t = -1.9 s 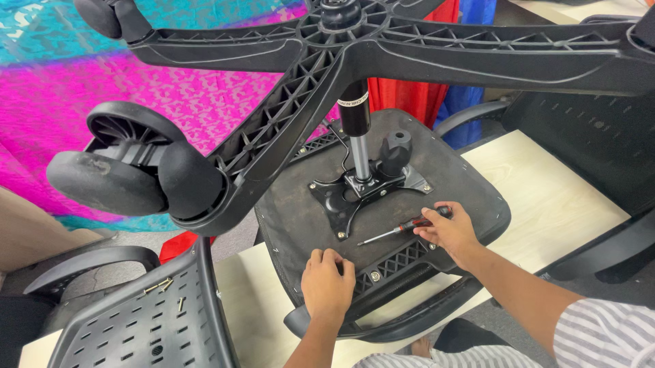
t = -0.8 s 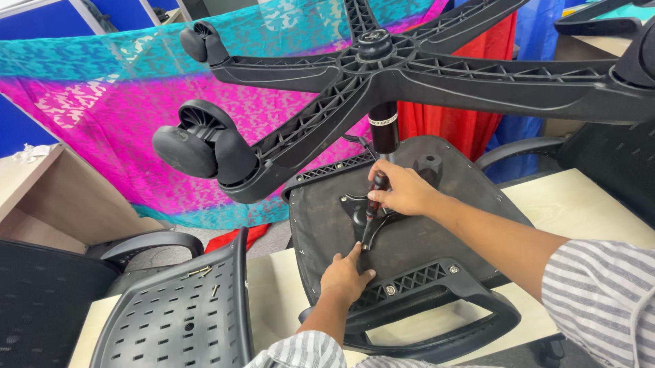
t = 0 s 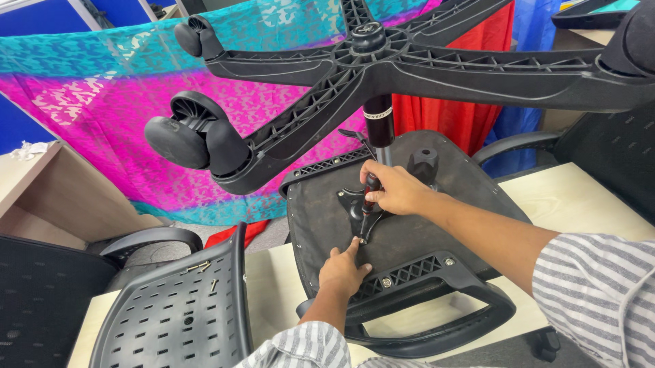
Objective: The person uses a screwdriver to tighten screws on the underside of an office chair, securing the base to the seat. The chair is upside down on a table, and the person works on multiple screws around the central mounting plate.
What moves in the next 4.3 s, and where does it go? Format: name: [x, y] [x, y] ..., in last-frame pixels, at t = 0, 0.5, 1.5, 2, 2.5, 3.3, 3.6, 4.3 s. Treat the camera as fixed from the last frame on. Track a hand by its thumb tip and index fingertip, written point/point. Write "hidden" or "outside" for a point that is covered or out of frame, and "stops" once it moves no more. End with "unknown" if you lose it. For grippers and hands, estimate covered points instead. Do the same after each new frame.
screwdriver with red and black handle: [368, 202] [366, 203] [360, 211] stops
left hand: [369, 269]/[355, 236] [368, 268]/[354, 236] [367, 264]/[349, 239] [365, 264]/[350, 243] [366, 267]/[351, 246] [367, 266]/[352, 244] [367, 266]/[352, 245] [368, 264]/[362, 249]
right hand: [367, 196]/[366, 182] [365, 198]/[363, 182] [358, 209]/[365, 205] [366, 214]/[372, 206] [366, 213]/[368, 204] [368, 209]/[369, 210] [367, 215]/[373, 207] [365, 214]/[368, 203]

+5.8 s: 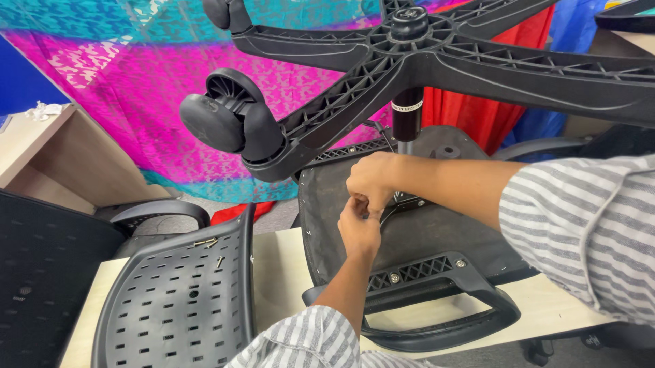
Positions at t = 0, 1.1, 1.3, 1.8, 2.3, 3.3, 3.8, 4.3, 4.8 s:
screwdriver with red and black handle: [362, 206] [372, 207] [368, 196] [369, 193] [356, 190] [367, 205] stops
left hand: [380, 204]/[370, 197] [379, 194]/[381, 200] [381, 214]/[370, 210] [382, 245]/[368, 229] [371, 228]/[366, 227] stops
right hand: [380, 209]/[374, 198] [369, 196]/[374, 163] [364, 201]/[366, 174] [365, 191]/[363, 164] [351, 196]/[353, 177] [377, 197]/[375, 197] [364, 192]/[369, 195] [365, 201]/[362, 193] [372, 197]/[368, 190]

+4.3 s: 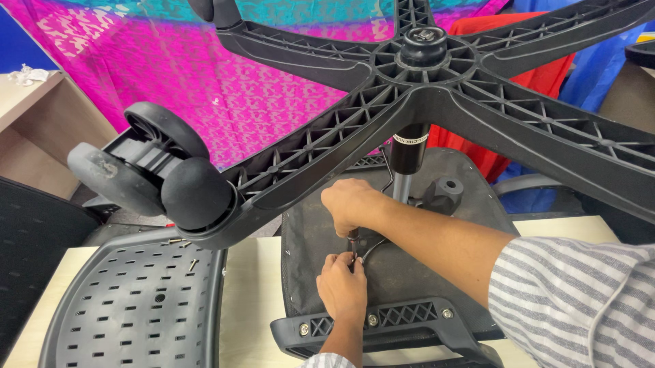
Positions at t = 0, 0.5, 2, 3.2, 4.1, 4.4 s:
right hand: [352, 231]/[349, 221] [359, 230]/[356, 220] [338, 220]/[347, 198] [349, 222]/[356, 198] [353, 223]/[362, 203] [362, 220]/[371, 196]

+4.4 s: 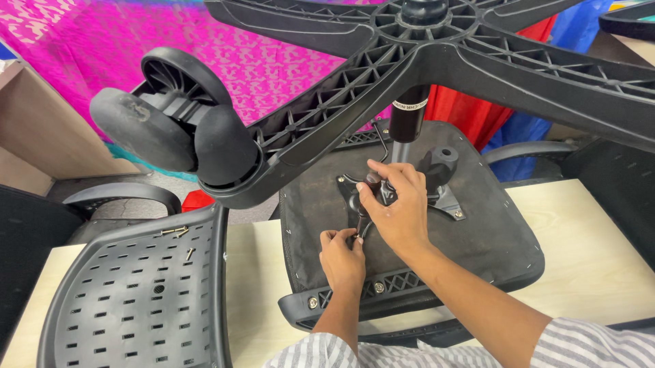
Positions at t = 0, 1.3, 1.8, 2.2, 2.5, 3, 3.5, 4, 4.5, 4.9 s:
screwdriver with red and black handle: [367, 204] [364, 214] [366, 211] [357, 211] [357, 213] [357, 210] [352, 214] [358, 210] [353, 208] [353, 213]
right hand: [362, 189]/[370, 165] [366, 193]/[378, 174] [378, 196]/[379, 172] [351, 193]/[360, 176] [354, 195]/[357, 174] [361, 195]/[367, 164] [346, 196]/[353, 180] [362, 199]/[374, 164] [357, 194]/[351, 172] [348, 192]/[355, 176]

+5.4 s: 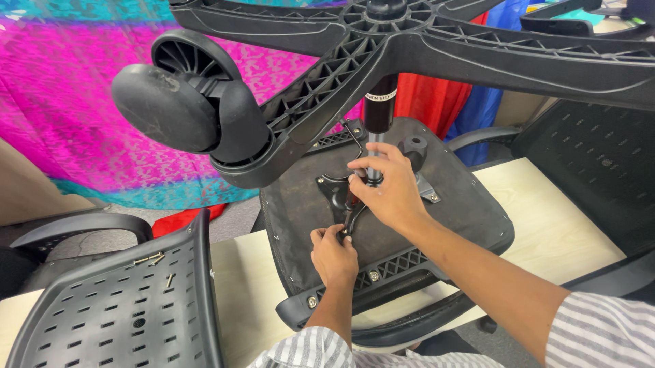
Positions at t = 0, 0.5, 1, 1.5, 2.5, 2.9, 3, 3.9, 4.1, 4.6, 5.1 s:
screwdriver with red and black handle: [352, 198] [357, 196] [348, 204] [340, 206] [350, 207] [352, 209] [351, 208] [336, 199] [340, 197] [345, 195] [351, 188]
right hand: [353, 180]/[352, 164] [358, 182]/[369, 183] [352, 202]/[358, 194] [357, 211]/[344, 196] [356, 194]/[346, 199] [363, 202]/[355, 190] [354, 198]/[350, 190] [312, 185]/[313, 176] [320, 175]/[323, 161] [339, 179]/[342, 164] [349, 175]/[342, 152]

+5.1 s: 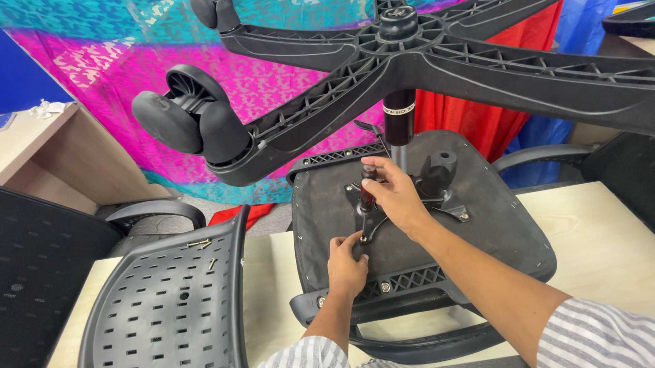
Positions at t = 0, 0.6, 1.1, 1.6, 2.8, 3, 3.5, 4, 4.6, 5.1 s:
screwdriver with red and black handle: [366, 196] [372, 198] [373, 199] [374, 197] [377, 200] [377, 201] [376, 201] [382, 196] stops
right hand: [365, 184]/[361, 161] [373, 188]/[377, 158] [362, 191]/[373, 170] [374, 189]/[385, 158] [378, 186]/[376, 170] [368, 189]/[374, 175] [372, 195]/[382, 164] [372, 193]/[382, 170] [382, 192]/[380, 175] [373, 200]/[385, 187]

